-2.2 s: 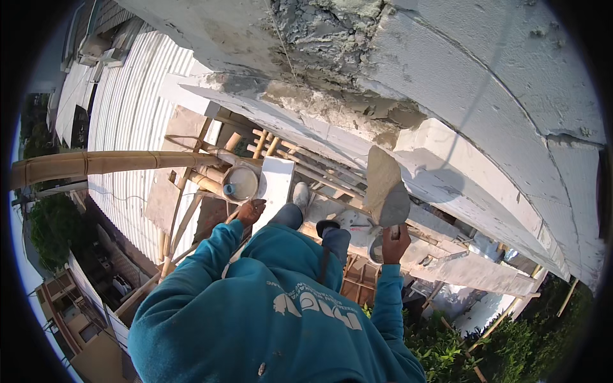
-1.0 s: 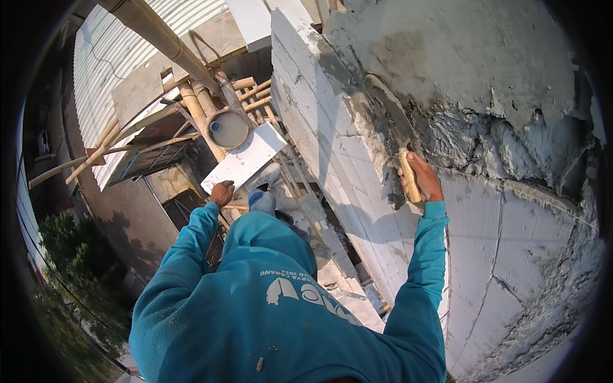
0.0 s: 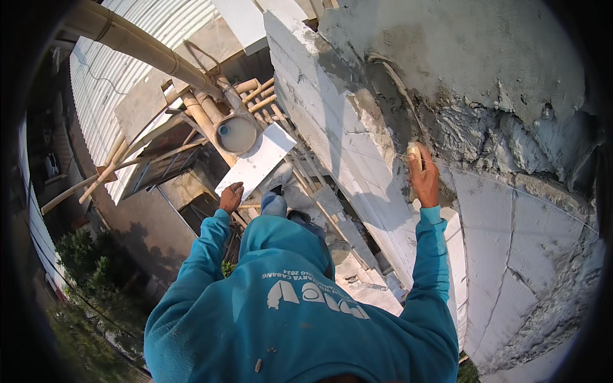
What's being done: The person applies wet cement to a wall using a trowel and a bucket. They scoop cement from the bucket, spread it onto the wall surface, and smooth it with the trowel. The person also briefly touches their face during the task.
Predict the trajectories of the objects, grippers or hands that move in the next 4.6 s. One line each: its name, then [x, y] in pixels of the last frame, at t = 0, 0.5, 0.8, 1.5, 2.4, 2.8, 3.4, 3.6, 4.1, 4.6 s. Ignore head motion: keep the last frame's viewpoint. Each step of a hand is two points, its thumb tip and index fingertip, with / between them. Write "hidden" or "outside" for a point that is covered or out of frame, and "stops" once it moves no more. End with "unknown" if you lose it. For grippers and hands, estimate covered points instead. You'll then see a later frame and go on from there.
pointed trowel with wooden handle: [406, 110] [405, 91] [419, 158] [373, 109] [411, 122] [446, 118] [366, 260] [338, 276] [331, 269] [333, 266]
left hand: [241, 188]/[241, 185] [238, 191]/[238, 188] [242, 197]/[241, 193] [250, 191]/[249, 189] [258, 189]/[258, 187] [252, 184]/[254, 180] [245, 169]/[249, 164] [252, 163]/[252, 161] [321, 214]/[322, 206] [332, 241]/[335, 232]
right hand: [411, 153]/[414, 143] [405, 138]/[411, 128] [407, 197]/[414, 190] [386, 155]/[395, 145] [426, 153]/[436, 150] [457, 157]/[470, 157] [341, 281]/[352, 282] [312, 292]/[320, 296] [319, 281]/[319, 283] [325, 282]/[329, 282]

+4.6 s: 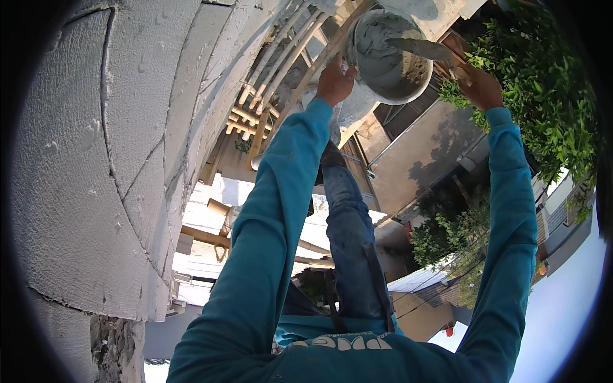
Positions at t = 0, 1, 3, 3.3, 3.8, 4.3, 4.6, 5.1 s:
pointed trowel with wooden handle: [425, 51] [409, 80] [107, 323] [110, 342] [109, 364] [95, 365] [155, 339] [139, 313]
left hand: [357, 68]/[338, 54] [344, 85]/[331, 72] [286, 273]/[286, 263] [298, 266]/[301, 257] [299, 263]/[302, 254] [296, 266]/[298, 257] [294, 266]/[296, 256] [311, 297]/[313, 287]
right hand: [465, 81]/[465, 67] [413, 115]/[421, 108] [101, 350]/[83, 336] [107, 371]/[91, 360] [109, 379]/[98, 370] unknown

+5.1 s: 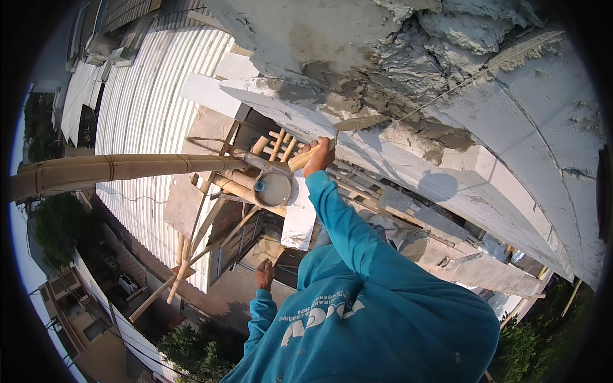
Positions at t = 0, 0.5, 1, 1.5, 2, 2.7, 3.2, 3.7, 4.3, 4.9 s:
pointed trowel with wooden handle: [352, 125] [294, 89] [321, 109] [278, 71] [323, 113] [280, 66] [286, 121] [328, 85] [310, 93] [315, 83]
left hand: [270, 261]/[268, 259] [271, 269]/[270, 268] [275, 267]/[275, 265] [271, 268]/[271, 267] [275, 259]/[276, 257] [275, 269]/[274, 268] [284, 249]/[284, 248] [293, 234]/[292, 233] [301, 227]/[300, 225] [299, 227]/[299, 226]
right hand: [320, 137]/[320, 141] [275, 81]/[287, 83] [295, 108]/[299, 110] [262, 58]/[270, 63] [294, 115]/[295, 120] [262, 53]/[255, 57] [285, 162]/[292, 160] [352, 111]/[358, 98] [337, 125]/[343, 110] [341, 105]/[348, 93]

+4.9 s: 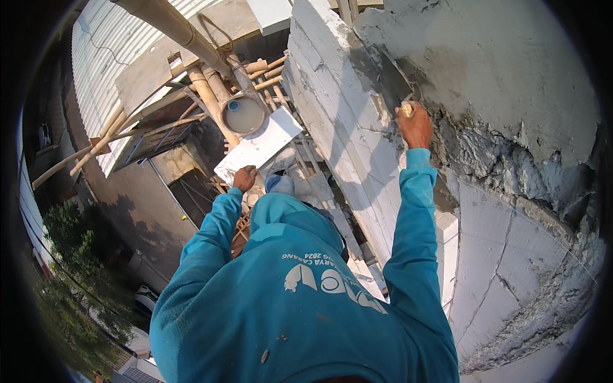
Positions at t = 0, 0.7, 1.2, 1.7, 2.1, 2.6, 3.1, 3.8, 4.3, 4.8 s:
pointed trowel with wooden handle: [398, 79] [399, 149] [323, 247] [315, 251] [316, 237] [312, 237] [312, 237] [312, 237] hidden hidden
rectangular notched trowel: hidden hidden hidden hidden hidden hidden [339, 251] [356, 269] [364, 231] [408, 202]
left hand: [256, 170]/[254, 168] [250, 164]/[247, 162] [254, 147]/[251, 145] [294, 168]/[289, 161] [298, 163]/[293, 152] [300, 158]/[303, 145] [300, 154]/[304, 144] [334, 220]/[343, 210] [348, 230]/[355, 220] [393, 221]/[405, 211]
right hand: [398, 112]/[408, 107] [381, 179]/[393, 170] [309, 255]/[312, 257] [309, 252]/[306, 254] [329, 242]/[328, 245] [342, 236]/[342, 239] [342, 257]/[342, 259] [351, 283]/[350, 284] [383, 242]/[393, 242] [390, 204]/[395, 202]

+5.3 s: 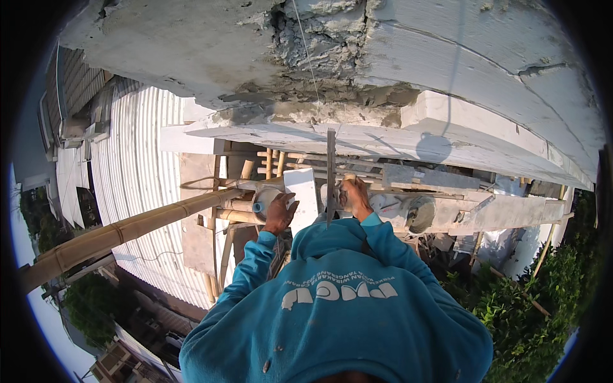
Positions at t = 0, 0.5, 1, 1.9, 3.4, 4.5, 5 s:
rectangular notched trowel: [331, 177] [309, 124] [278, 116] [263, 124] [358, 158] [329, 118] [359, 114]
left hand: [296, 204]/[293, 195] [271, 245]/[268, 241] [281, 266]/[278, 264] [299, 278]/[298, 278] [280, 241]/[278, 239] [262, 234]/[262, 231] [258, 231]/[258, 226]
right hand: [342, 181]/[344, 183] [313, 130]/[313, 135] [280, 122]/[280, 131] [266, 133]/[265, 140] [366, 161]/[364, 166] [328, 126]/[330, 133] [359, 120]/[357, 124]

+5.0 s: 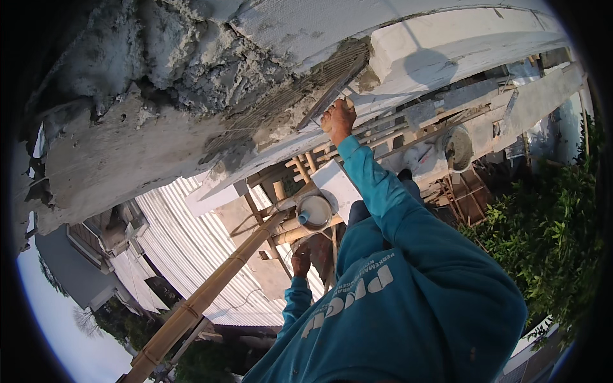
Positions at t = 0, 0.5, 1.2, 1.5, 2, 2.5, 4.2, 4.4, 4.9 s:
rectangular notched trowel: [331, 96] [340, 110] [317, 137] [357, 152] [333, 183] [322, 136] [275, 136] [337, 141] [270, 161]
left hand: [309, 248]/[308, 243] [309, 240]/[308, 236] [312, 248]/[313, 244] [319, 237]/[317, 233] [290, 228]/[287, 223] [226, 144]/[225, 136] [229, 142]/[231, 135] [251, 129]/[252, 117] [219, 197]/[208, 183]
right hand: [335, 101]/[336, 106] [342, 116]/[344, 120] [328, 137]/[327, 144] [362, 148]/[347, 150] [345, 182]/[335, 181] [330, 137]/[330, 144] [289, 139]/[291, 143] [345, 154]/[348, 159] [279, 166]/[281, 172]

